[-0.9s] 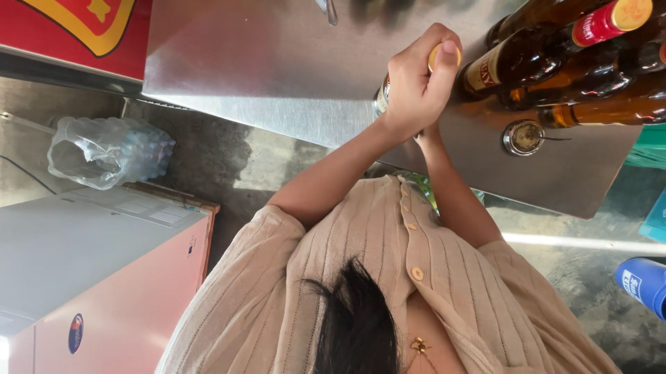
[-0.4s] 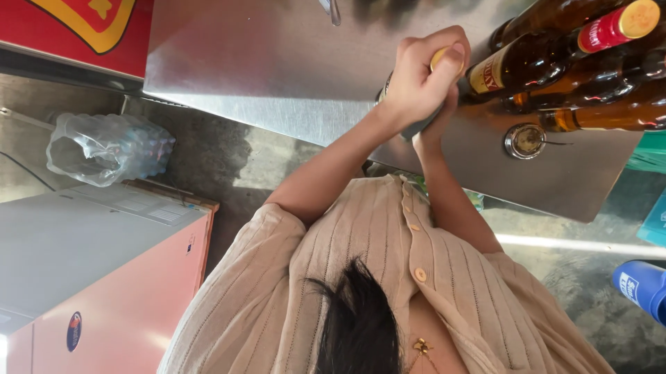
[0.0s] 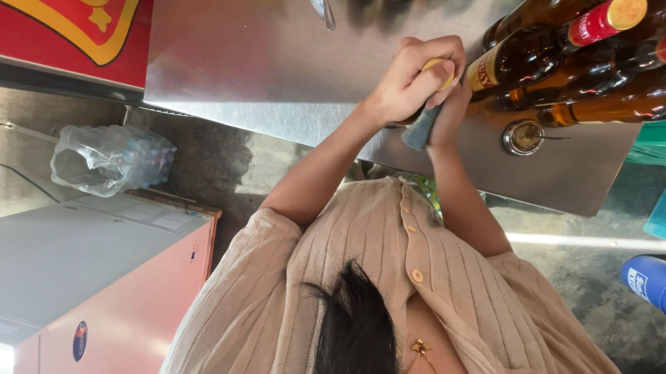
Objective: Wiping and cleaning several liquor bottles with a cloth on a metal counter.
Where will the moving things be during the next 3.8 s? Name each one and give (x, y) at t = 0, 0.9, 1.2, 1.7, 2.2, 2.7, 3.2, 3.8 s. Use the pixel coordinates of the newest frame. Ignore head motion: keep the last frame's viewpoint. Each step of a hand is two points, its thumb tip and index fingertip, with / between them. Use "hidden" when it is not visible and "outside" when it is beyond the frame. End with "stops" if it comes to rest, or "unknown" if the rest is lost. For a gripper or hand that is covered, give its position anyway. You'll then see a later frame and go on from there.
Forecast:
liquor bottle with gold cap: (421, 91) (429, 85) (426, 93) (432, 95) stops
left hand: (453, 59)/(449, 77) (451, 56)/(454, 66) (436, 50)/(449, 69) (448, 55)/(457, 79) (453, 53)/(456, 84) (450, 55)/(451, 86) (455, 52)/(455, 84) (456, 53)/(454, 86)
right hand: (453, 81)/(437, 87) (445, 100)/(431, 80) (444, 79)/(425, 74) (441, 86)/(429, 81) (446, 99)/(438, 87) (443, 90)/(428, 77) (445, 99)/(436, 90) (444, 84)/(427, 95)

